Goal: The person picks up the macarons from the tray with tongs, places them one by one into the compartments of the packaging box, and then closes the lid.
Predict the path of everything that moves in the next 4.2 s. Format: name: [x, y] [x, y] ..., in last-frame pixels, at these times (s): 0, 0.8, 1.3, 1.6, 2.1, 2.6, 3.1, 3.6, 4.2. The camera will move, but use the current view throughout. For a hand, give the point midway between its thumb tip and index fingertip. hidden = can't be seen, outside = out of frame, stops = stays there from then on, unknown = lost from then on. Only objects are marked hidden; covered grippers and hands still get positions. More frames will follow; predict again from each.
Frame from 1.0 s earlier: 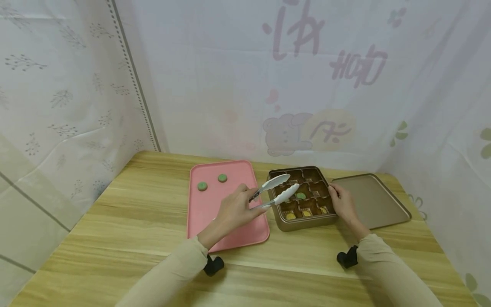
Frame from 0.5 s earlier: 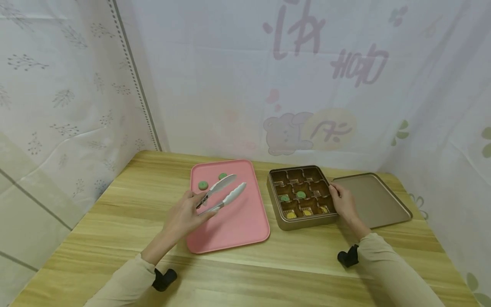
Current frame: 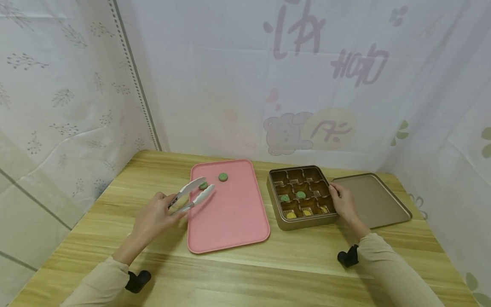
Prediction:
white-tipped metal tongs: [173, 207] [172, 203] [172, 203] [172, 202] [183, 195] [222, 185] [250, 183] [255, 185] [256, 185]
green macaron: [203, 185] [202, 185] [202, 184] [202, 184] [215, 175] [253, 167] [278, 172] [282, 176] hidden
left hand: [174, 205] [170, 204] [170, 203] [170, 206] [182, 196] [220, 190] [247, 188] [251, 191] [253, 192]

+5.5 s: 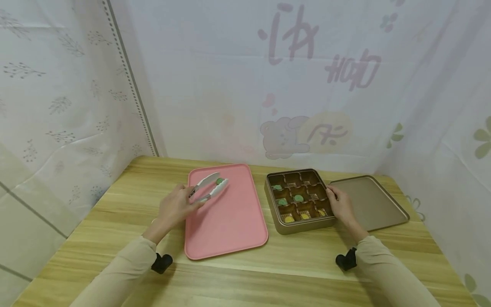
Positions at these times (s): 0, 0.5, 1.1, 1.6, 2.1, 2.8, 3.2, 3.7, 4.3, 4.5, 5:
white-tipped metal tongs: [193, 197] [194, 197] [194, 196] [195, 197] [199, 194] [235, 185] [258, 185] [266, 187] [267, 188] [266, 188] [246, 192]
green macaron: [220, 182] [220, 181] [220, 180] [222, 181] [226, 176] [266, 167] [286, 170] [293, 178] hidden hidden hidden
left hand: [192, 198] [191, 199] [191, 200] [193, 200] [198, 198] [236, 189] [257, 188] [264, 192] [265, 194] [265, 192] [245, 190]

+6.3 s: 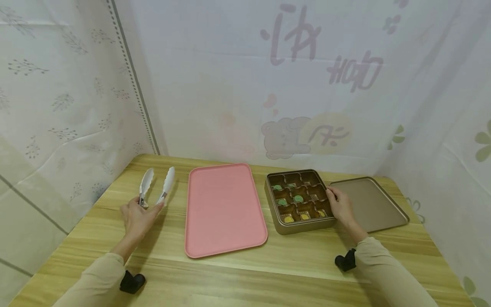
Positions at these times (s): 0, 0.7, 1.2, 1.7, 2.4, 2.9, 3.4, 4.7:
left hand: [144, 204] [142, 203] [142, 204] [136, 193] [193, 175] [222, 203] [238, 218] [353, 231]
right hand: [323, 189] [323, 188] [324, 189] [332, 187] [335, 195] [315, 218] [325, 216] [398, 204]

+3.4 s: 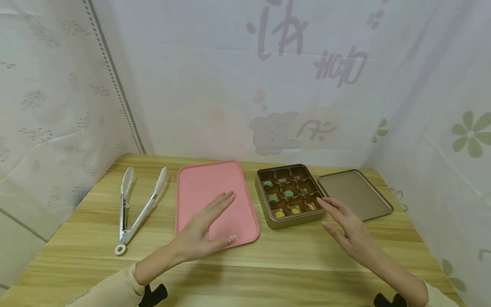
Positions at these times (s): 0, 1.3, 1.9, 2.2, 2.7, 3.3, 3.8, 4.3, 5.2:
gold square box lid: [355, 196] [355, 196] [354, 197] [356, 200] [364, 208] [375, 208] [366, 185] [339, 194] [293, 186]
left hand: [229, 218] [343, 223] [339, 215] [338, 214] [343, 219] [346, 227] [322, 202] [288, 191] [258, 187]
right hand: [316, 211] [383, 196] [381, 201] [384, 205] [392, 214] [406, 215] [394, 194] unknown

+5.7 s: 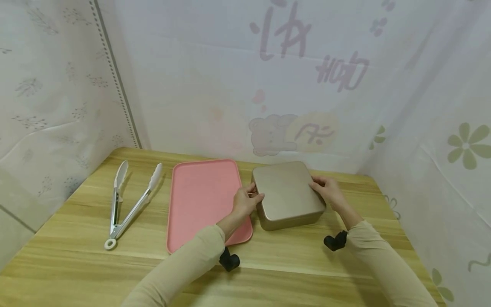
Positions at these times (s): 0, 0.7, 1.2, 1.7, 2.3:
left hand: [255, 190] [255, 186] [251, 184] [251, 183] [250, 179]

